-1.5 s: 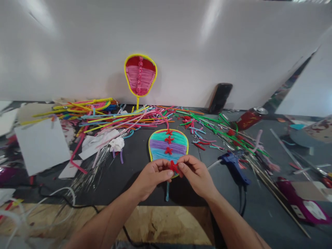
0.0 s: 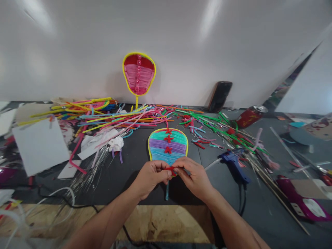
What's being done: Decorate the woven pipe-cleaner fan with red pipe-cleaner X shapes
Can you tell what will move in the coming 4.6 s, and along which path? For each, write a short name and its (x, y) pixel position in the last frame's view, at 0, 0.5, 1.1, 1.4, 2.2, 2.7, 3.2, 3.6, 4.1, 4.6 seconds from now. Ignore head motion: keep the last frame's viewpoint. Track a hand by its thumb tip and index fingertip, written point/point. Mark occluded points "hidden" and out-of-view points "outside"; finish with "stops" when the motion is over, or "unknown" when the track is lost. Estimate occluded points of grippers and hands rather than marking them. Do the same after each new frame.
left hand: (174, 173)/(171, 174) (174, 170)/(171, 170) (171, 166)/(170, 165) (169, 163)/(170, 165) (171, 168)/(170, 171) (171, 173)/(169, 177) (168, 164)/(167, 167) (173, 168)/(172, 169) (169, 171)/(171, 175) (170, 166)/(167, 170)
right hand: (176, 169)/(171, 170) (176, 167)/(173, 170) (176, 168)/(174, 167) (177, 166)/(174, 166) (176, 169)/(171, 170) (176, 174)/(171, 177) (173, 168)/(172, 175) (174, 166)/(175, 173) (173, 171)/(174, 177) (173, 167)/(174, 175)

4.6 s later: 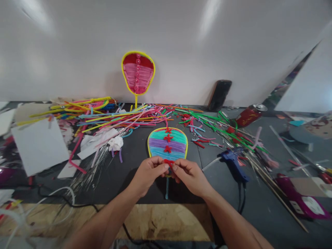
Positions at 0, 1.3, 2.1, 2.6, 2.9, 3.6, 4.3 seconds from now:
small red pipe-cleaner X: (170, 163) (171, 172) (172, 168) (171, 166) (171, 168) (172, 166) (171, 169)
left hand: (169, 165)/(166, 169) (171, 172)/(171, 177) (171, 168)/(170, 170) (168, 165)/(168, 166) (169, 166)/(168, 170) (167, 165)/(167, 169) (168, 170)/(168, 176)
right hand: (172, 166)/(173, 174) (173, 168)/(172, 175) (175, 167)/(174, 170) (174, 166)/(173, 167) (174, 167)/(173, 167) (173, 169)/(173, 173) (172, 168)/(173, 176)

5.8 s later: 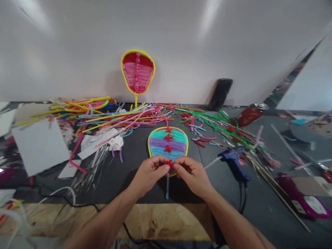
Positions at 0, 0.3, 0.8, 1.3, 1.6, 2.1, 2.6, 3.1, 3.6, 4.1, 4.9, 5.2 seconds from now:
left hand: (171, 166)/(171, 166) (171, 167)/(171, 167) (169, 168)/(168, 171) (168, 168)/(168, 171) (171, 171)/(169, 173) (169, 170)/(169, 174) (167, 169)/(169, 173) (165, 165)/(166, 170) (168, 170)/(170, 175) (174, 172)/(174, 168) (172, 168)/(169, 171) (172, 170)/(169, 174)
right hand: (174, 165)/(173, 170) (173, 166)/(173, 170) (172, 169)/(172, 173) (175, 165)/(173, 169) (174, 167)/(172, 171) (174, 166)/(172, 170) (173, 168)/(169, 171) (172, 168)/(171, 173) (173, 166)/(173, 172) (177, 159)/(178, 168) (175, 162)/(175, 167) (176, 162)/(174, 162)

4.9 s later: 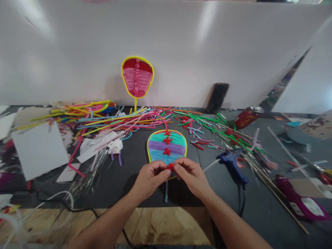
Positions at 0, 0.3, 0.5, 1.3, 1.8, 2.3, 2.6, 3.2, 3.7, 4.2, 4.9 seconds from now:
right hand: (174, 165)/(174, 170) (174, 165)/(173, 165) (174, 165)/(174, 170) (171, 169)/(173, 174) (171, 170)/(174, 176) (170, 172)/(175, 180) (171, 173)/(175, 181) (173, 171)/(173, 175) (174, 170)/(172, 175) (177, 164)/(175, 171) (175, 167)/(174, 172)

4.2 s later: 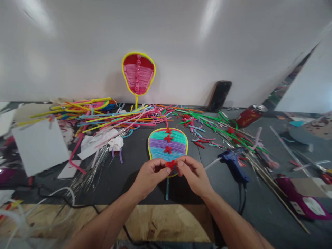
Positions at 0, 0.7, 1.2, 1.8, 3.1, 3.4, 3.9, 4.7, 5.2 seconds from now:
small red pipe-cleaner X: (171, 165) (171, 163) (170, 166) (170, 165) (170, 165) (171, 166) (170, 164) (172, 170) (173, 172)
right hand: (178, 162)/(176, 169) (176, 165)/(175, 169) (176, 166)/(174, 171) (175, 165)/(173, 165) (174, 167)/(171, 168) (175, 167)/(172, 168) (177, 164)/(173, 161) (175, 167)/(176, 176) (175, 171)/(176, 177)

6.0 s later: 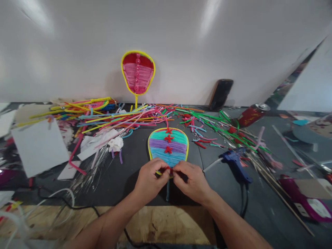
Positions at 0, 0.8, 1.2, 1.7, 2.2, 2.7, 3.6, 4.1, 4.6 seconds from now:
left hand: (167, 171)/(169, 174) (169, 166)/(169, 170) (165, 159)/(169, 167) (170, 169)/(171, 169) (170, 168)/(170, 172) stops
right hand: (175, 172)/(173, 178) (173, 171)/(174, 177) (177, 168)/(179, 175) (176, 168)/(174, 173) (176, 167)/(173, 169) stops

